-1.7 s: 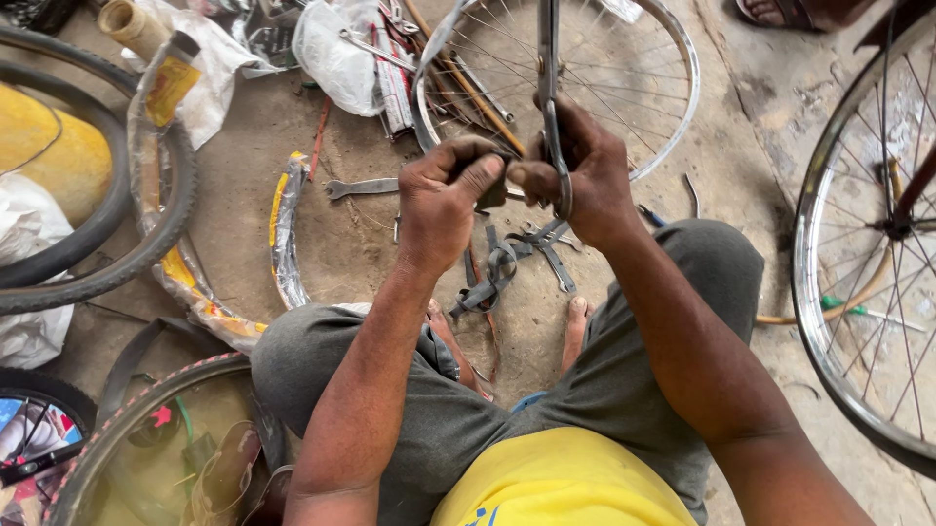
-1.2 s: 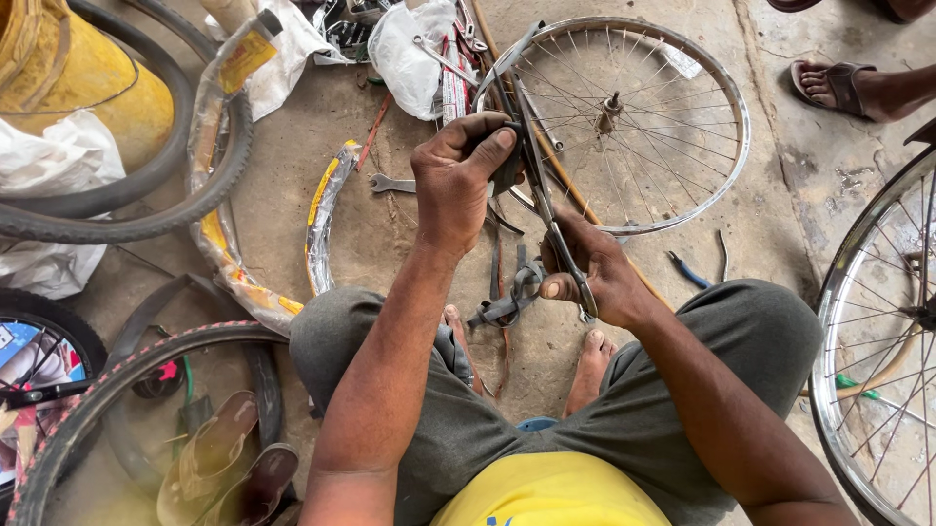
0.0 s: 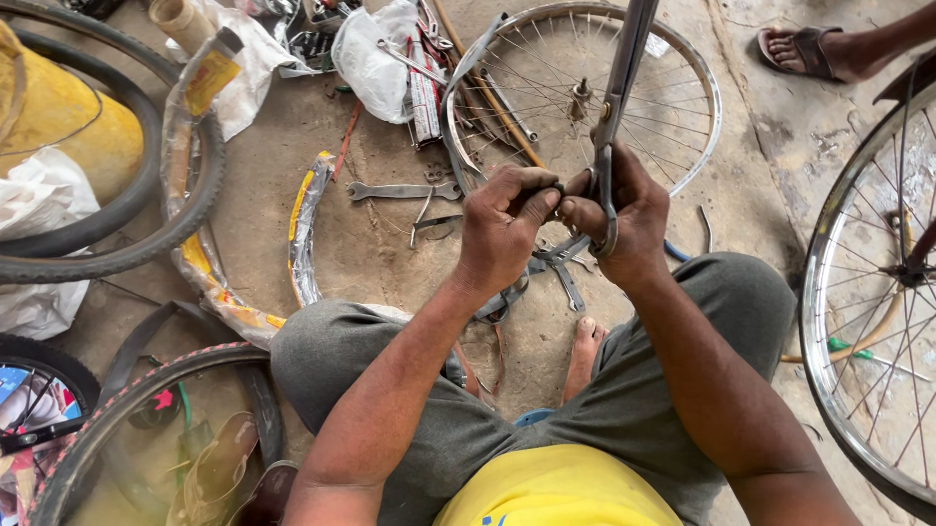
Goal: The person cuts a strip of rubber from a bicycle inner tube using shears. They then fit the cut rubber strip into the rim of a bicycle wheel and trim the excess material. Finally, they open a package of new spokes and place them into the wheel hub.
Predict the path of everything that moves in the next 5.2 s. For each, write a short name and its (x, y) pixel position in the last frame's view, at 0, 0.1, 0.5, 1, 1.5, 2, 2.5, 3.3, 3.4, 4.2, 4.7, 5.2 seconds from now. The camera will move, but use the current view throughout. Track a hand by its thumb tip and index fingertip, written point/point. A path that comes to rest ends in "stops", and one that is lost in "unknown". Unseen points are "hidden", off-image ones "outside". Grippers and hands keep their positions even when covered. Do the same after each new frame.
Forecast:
large metal shears: (611, 114) (609, 110) (611, 117) (526, 197) (519, 192) (516, 191) (510, 196) (571, 138) (567, 137) (879, 121) (533, 192) (885, 148)
long dark rubber strip: (559, 190) (558, 189) (563, 177) (500, 154) (497, 163) (494, 168) (488, 170) (517, 181) (519, 188) (648, 161) (525, 213) (627, 149)
left hand: (552, 195)/(551, 185) (554, 192)/(549, 181) (552, 190)/(549, 169) (491, 150)/(492, 138) (496, 149)/(497, 138) (492, 147)/(495, 137) (485, 147)/(488, 137) (508, 176)/(512, 161) (510, 183)/(515, 170) (472, 219)/(458, 220) (529, 211)/(528, 209) (432, 188)/(422, 175)
right hand: (566, 207)/(591, 133) (566, 205)/(591, 133) (568, 207)/(591, 127) (535, 280)/(517, 207) (523, 284)/(512, 208) (516, 281)/(508, 215) (508, 290)/(510, 204) (519, 221)/(571, 142) (516, 217)/(567, 140) (813, 110)/(836, 99) (528, 240)/(531, 193) (875, 109)/(857, 113)

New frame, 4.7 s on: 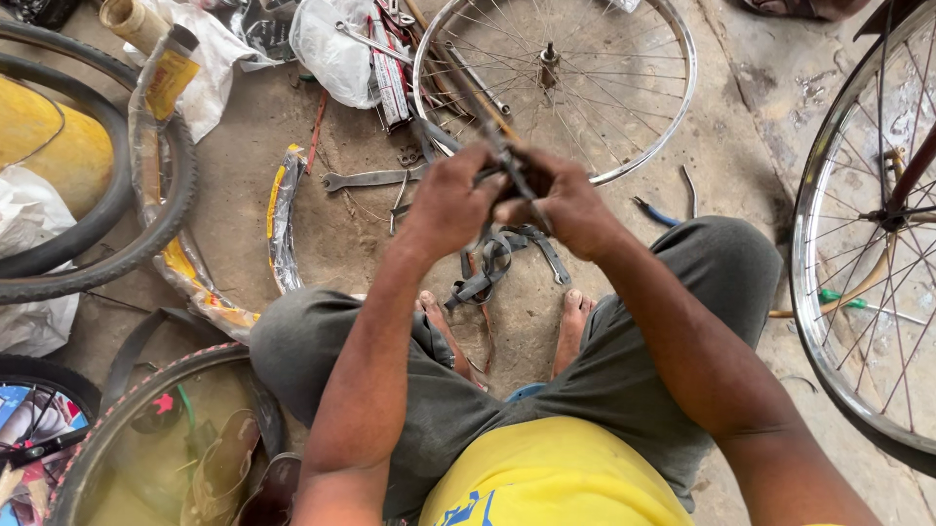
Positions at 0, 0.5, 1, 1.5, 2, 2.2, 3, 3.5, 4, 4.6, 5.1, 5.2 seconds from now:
large metal shears: (506, 161) (851, 81) (529, 124) (809, 68) (566, 112) (541, 114) (647, 64) (562, 42) (628, 12) (600, 41) (587, 39) (590, 38)
long dark rubber strip: (500, 183) (597, 108) (513, 171) (606, 121) (554, 174) (536, 176) (511, 141) (526, 139) (548, 150) (544, 173) stops
left hand: (504, 180)/(504, 179) (407, 168)/(396, 156) (530, 171)/(515, 153) (499, 179)/(483, 171) (549, 164)/(549, 177) (529, 158)/(530, 167) (507, 148)/(521, 140) (518, 146)/(530, 135) (540, 124)/(534, 118) (548, 137)/(550, 122) (541, 132)/(548, 131) (544, 133)/(552, 133)
right hand: (505, 209)/(505, 162) (839, 43)/(822, 49) (527, 173)/(528, 122) (812, 37)/(789, 36) (568, 154)/(563, 113) (557, 165)/(555, 117) (612, 110)/(666, 41) (533, 141)/(585, 60) (572, 129)/(627, 42) (566, 136)/(611, 38) (562, 137)/(600, 46) (564, 138)/(602, 45)

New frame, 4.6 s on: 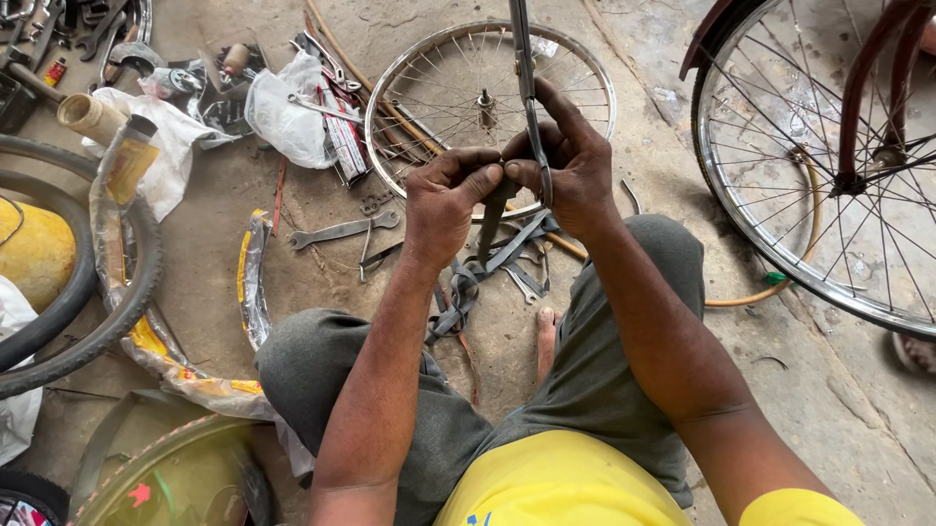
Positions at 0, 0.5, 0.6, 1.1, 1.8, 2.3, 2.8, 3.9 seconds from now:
large metal shears: (525, 80) (514, 80) (516, 79) (512, 83) (520, 94) (535, 102) (527, 91) (521, 95)
left hand: (494, 170)/(495, 157) (488, 167)/(495, 165) (490, 168)/(498, 167) (490, 175)/(492, 168) (495, 180)/(499, 170) (498, 182)/(497, 180) (492, 178)/(493, 170) (503, 185)/(502, 185)
right hand: (509, 168)/(536, 76) (506, 169)/(528, 84) (507, 170)/(530, 84) (503, 177)/(527, 86) (515, 178)/(528, 86) (498, 176)/(550, 99) (510, 179)/(535, 85) (522, 184)/(529, 86)

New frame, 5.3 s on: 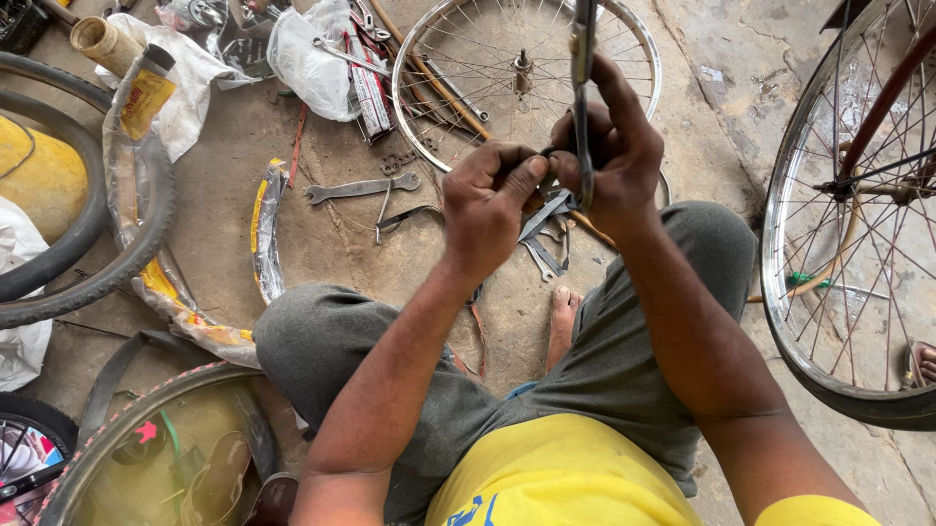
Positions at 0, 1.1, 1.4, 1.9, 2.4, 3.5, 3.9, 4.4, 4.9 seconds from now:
large metal shears: (582, 61) (529, 95) (505, 151) (498, 161) (496, 162) (535, 152) (488, 214) (475, 261) (478, 276)
long dark rubber strip: (544, 164) (506, 174) (490, 172) (477, 185) (477, 188) (410, 193) (327, 275) stops
left hand: (538, 159)/(538, 165) (489, 135)/(491, 140) (469, 134)/(475, 133) (463, 144)/(470, 139) (456, 142)/(463, 136) (327, 91)/(334, 95) (167, 145)/(153, 144) (372, 130)/(359, 127) (408, 124)/(356, 112)
right hand: (545, 159)/(593, 60) (513, 190)/(546, 99) (522, 253)/(522, 143) (524, 278)/(522, 155) (514, 278)/(519, 155) (520, 184)/(541, 138) (489, 247)/(485, 215) (491, 284)/(482, 278) (487, 301)/(486, 291)

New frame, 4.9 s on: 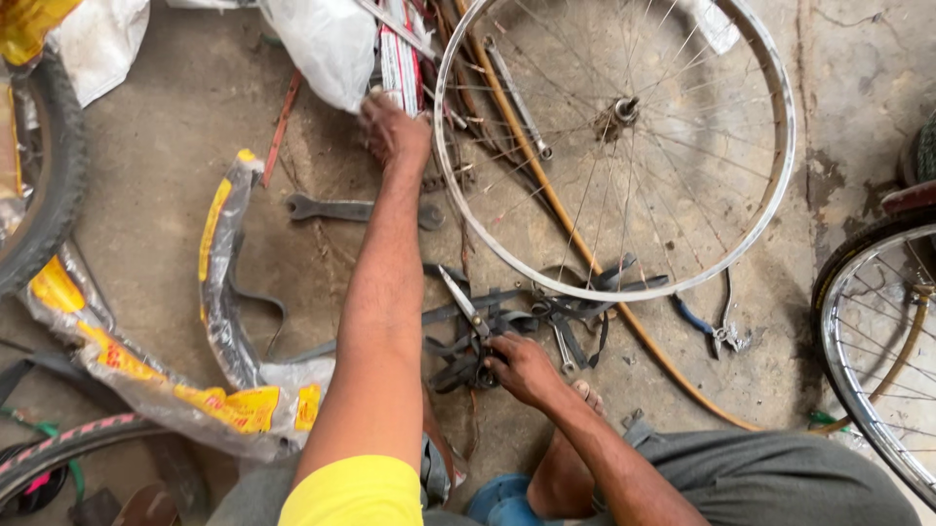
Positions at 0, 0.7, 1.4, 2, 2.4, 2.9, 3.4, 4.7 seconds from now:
large metal shears: (477, 324) (486, 363) (509, 415) stops
red and white spoke package: (399, 61) (440, 240) (519, 357) (527, 380) (544, 387) (546, 394) (545, 402) outside
small white plastic bag: (325, 44) (371, 248) (415, 427) outside stops
shiny silver wrench: (395, 25) (450, 239) outside stops
left hand: (429, 108)/(363, 75) (466, 266)/(448, 261) (484, 274)/(471, 284) (550, 257)/(526, 265) (536, 264)/(524, 241) (546, 288)/(542, 262) (522, 272)/(527, 247) (589, 468)/(602, 446)
right hand: (482, 358)/(481, 341) (470, 320)/(469, 300) (493, 313)/(487, 301) (563, 304)/(552, 296) (582, 277)/(589, 269) (578, 265)/(581, 257) (591, 332)/(562, 299) (633, 292)/(625, 289)

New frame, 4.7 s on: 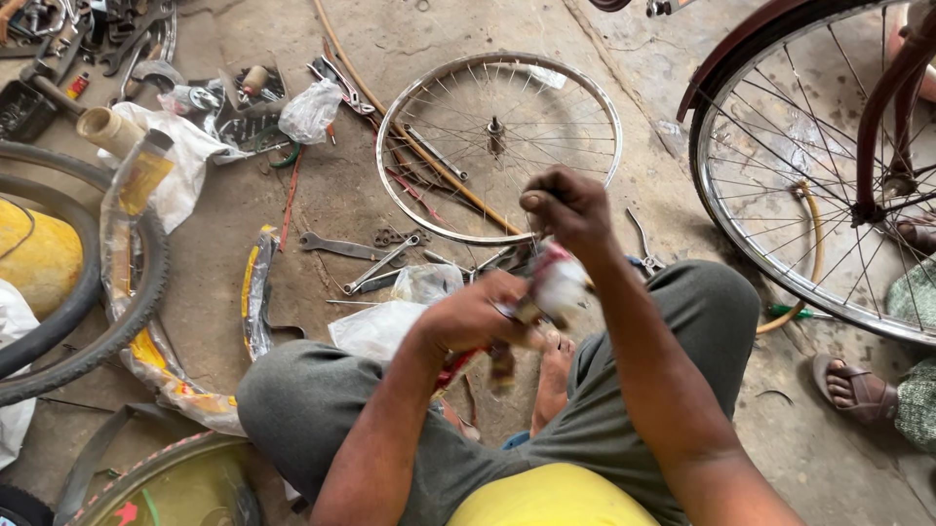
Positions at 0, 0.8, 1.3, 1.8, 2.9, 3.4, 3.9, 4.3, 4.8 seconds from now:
red and white spoke package: (512, 314) (496, 272) (515, 289) (476, 262) (423, 229) (430, 213) (445, 208) (454, 203) (493, 247)
left hand: (538, 335)/(547, 321) (515, 233)/(518, 250) (560, 286)/(542, 284) (494, 231)/(498, 234) (375, 183)/(402, 179) (413, 190)/(431, 194) (455, 201)/(456, 201) (468, 202)/(469, 219) (483, 217)/(491, 263)
right hand: (525, 203)/(524, 206) (586, 153)/(586, 153) (593, 151)/(585, 149) (526, 257)/(522, 253) (458, 297)/(462, 292) (454, 308)/(458, 290) (449, 316)/(459, 317) (462, 308)/(466, 303) (515, 197)/(525, 178)

